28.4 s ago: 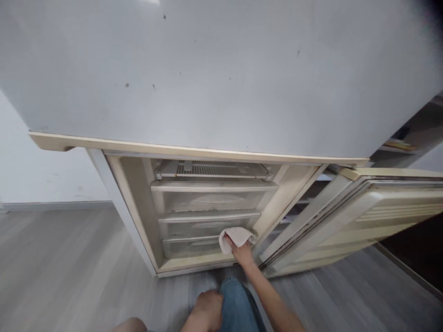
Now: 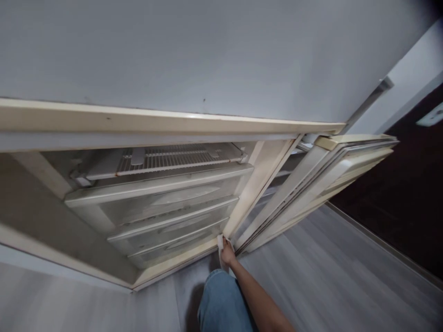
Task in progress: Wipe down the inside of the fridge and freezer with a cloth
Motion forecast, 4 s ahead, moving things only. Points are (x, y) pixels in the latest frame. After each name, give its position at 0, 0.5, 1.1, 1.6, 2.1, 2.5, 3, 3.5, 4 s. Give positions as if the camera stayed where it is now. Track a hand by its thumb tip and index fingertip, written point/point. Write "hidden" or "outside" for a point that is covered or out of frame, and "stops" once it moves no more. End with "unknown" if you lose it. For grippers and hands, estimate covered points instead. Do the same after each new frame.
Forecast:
white cleaning cloth: (221, 249) (242, 270) (274, 271) outside outside outside hidden (344, 185) outside
cream freezer door: (315, 191) (315, 191) (315, 191) (306, 204) (299, 205) (306, 211) (330, 233) (355, 260) (344, 260)
right hand: (225, 252)/(221, 238) (245, 263)/(237, 265) (290, 269)/(279, 265) outside outside outside outside (295, 189)/(317, 165) outside

